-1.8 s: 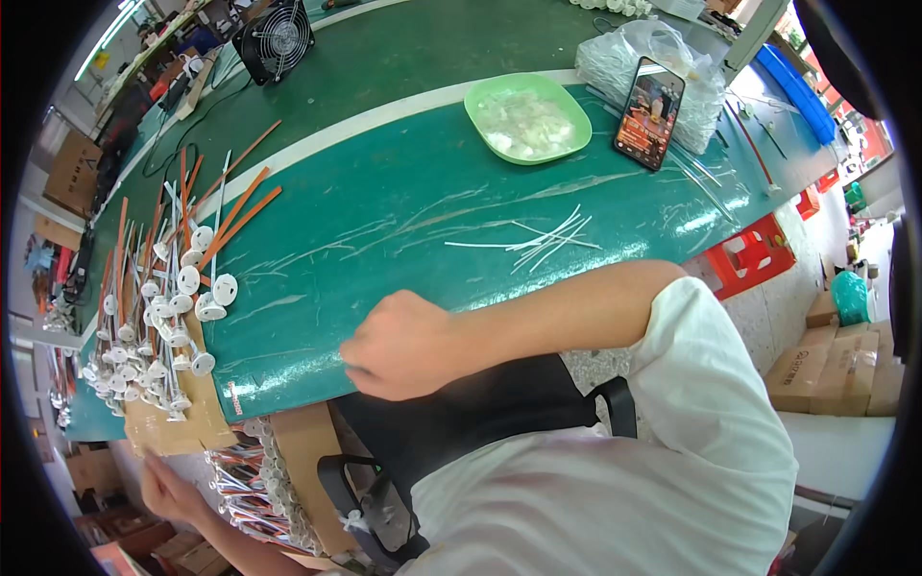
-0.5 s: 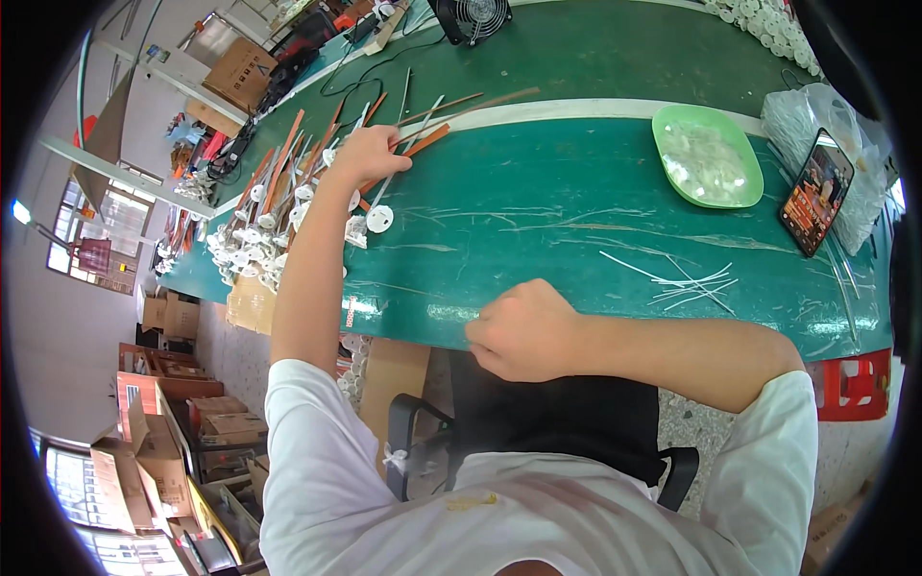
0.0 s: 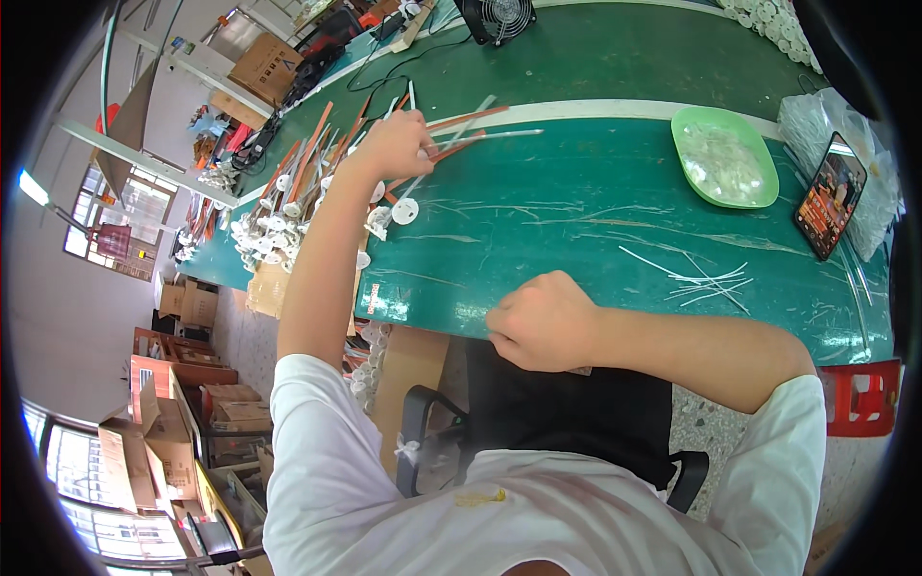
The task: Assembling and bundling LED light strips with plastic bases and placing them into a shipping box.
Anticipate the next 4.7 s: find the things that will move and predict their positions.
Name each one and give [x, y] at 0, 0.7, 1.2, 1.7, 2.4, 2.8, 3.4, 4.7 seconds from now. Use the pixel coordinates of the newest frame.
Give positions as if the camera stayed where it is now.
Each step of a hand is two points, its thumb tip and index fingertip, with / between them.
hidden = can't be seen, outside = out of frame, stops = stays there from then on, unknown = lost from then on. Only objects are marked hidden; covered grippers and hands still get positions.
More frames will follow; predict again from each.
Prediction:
bundle of LED strips with white bases: [418, 147] [352, 98] [331, 142] [314, 141] [400, 158] [409, 159] [250, 126] [507, 171]
left hand: [429, 162]/[429, 153] [373, 73]/[373, 94] [328, 99]/[331, 119] [273, 102]/[303, 108] [371, 107]/[436, 112] [384, 109]/[429, 124] [197, 103]/[214, 118] [536, 138]/[541, 172]
right hand: [503, 336]/[521, 331] [503, 332]/[520, 328] [504, 334]/[518, 330] [505, 333]/[520, 329] [504, 337]/[518, 330] [521, 295]/[493, 278] [518, 289]/[523, 279] [494, 261]/[522, 201]

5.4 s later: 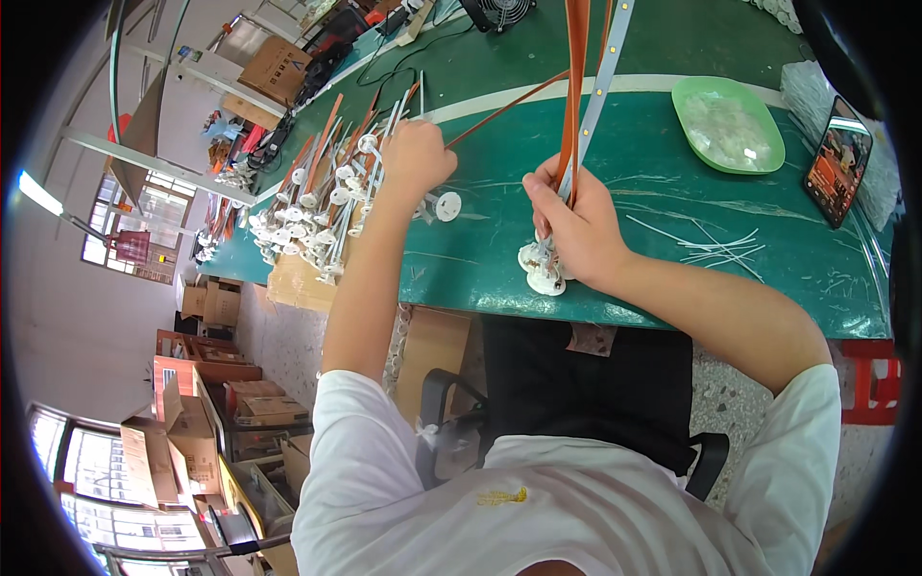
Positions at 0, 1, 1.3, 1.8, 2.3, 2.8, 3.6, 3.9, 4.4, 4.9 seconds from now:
bundle of LED strips with white bases: [571, 151] [573, 151] [566, 154] [560, 154] [559, 156] [555, 160] [555, 161] [545, 172] [544, 176] [537, 178]
small bunch of LED strips with white bases: [372, 151] [368, 161] [362, 156] [404, 126] [357, 126] [302, 176] [334, 155] [356, 159] [352, 142] [382, 152]
left hand: [447, 148]/[434, 146] [371, 158]/[376, 144] [365, 138]/[362, 136] [433, 134]/[410, 136] [365, 108]/[364, 111] [285, 145]/[299, 167] [347, 161]/[348, 170] [367, 166]/[357, 166] [364, 135]/[358, 156] [399, 163]/[388, 178]
right hand: [531, 181]/[537, 190] [524, 170]/[519, 204] [522, 179]/[524, 213] [523, 184]/[527, 217] [520, 187]/[527, 217] [521, 192]/[529, 219] [520, 198]/[527, 220] [513, 204]/[521, 223] [513, 202]/[525, 225] [507, 208]/[518, 229]

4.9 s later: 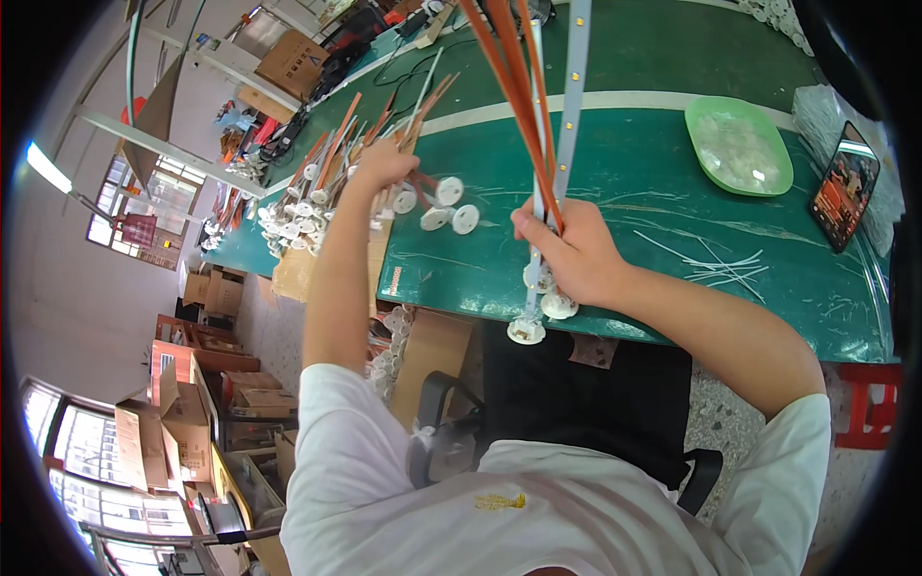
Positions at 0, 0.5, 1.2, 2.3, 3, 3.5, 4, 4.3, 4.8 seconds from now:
bundle of LED strips with white bases: [549, 187] [501, 164] [530, 74] [525, 65] [495, 77] [476, 99] [463, 95] [602, 300] [658, 433]
small bunch of LED strips with white bases: [396, 151] [362, 165] [445, 120] [468, 104] [487, 108] [474, 108] [462, 101] [594, 307] [654, 434]
left hand: [412, 163]/[401, 177] [379, 173]/[373, 171] [484, 85]/[488, 84] [413, 11]/[429, 10] outside [547, 3]/outside [502, 41]/[475, 21] [612, 453]/[586, 267] [607, 510]/[632, 498]
right hand: [519, 215]/[527, 237] [493, 192]/[495, 218] [517, 141]/[521, 106] [512, 112]/[519, 97] [506, 127]/[504, 89] [442, 132]/[456, 66] [449, 136]/[465, 115] [554, 270]/[553, 323] [599, 471]/[599, 452]

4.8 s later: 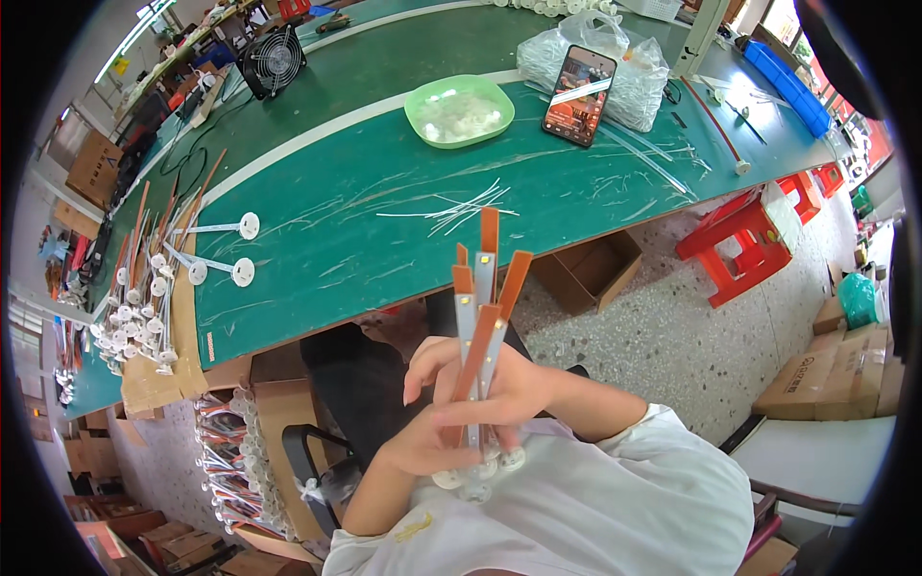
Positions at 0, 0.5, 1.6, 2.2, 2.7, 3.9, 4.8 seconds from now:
bundle of LED strips with white bases: [475, 360] [415, 355] [403, 350] [456, 342] [468, 337] [458, 349] [457, 340]
small bunch of LED strips with white bases: [473, 363] [413, 358] [403, 352] [454, 344] [467, 340] [457, 352] [455, 343]
white twist tie: [470, 207] [470, 207] [455, 166] [475, 365] [479, 361] [463, 361] [466, 360]
left hand: [484, 452]/[501, 430] [415, 405]/[451, 401] [405, 377]/[433, 376] [455, 379]/[468, 332] [468, 371]/[493, 359] [442, 364]/[471, 344] [451, 360]/[475, 348]
right hand: [438, 415]/[427, 399] [397, 407]/[404, 390] [455, 153]/[454, 151] [490, 370]/[484, 364] [500, 371]/[488, 361] [476, 354]/[474, 355] [471, 354]/[476, 353]

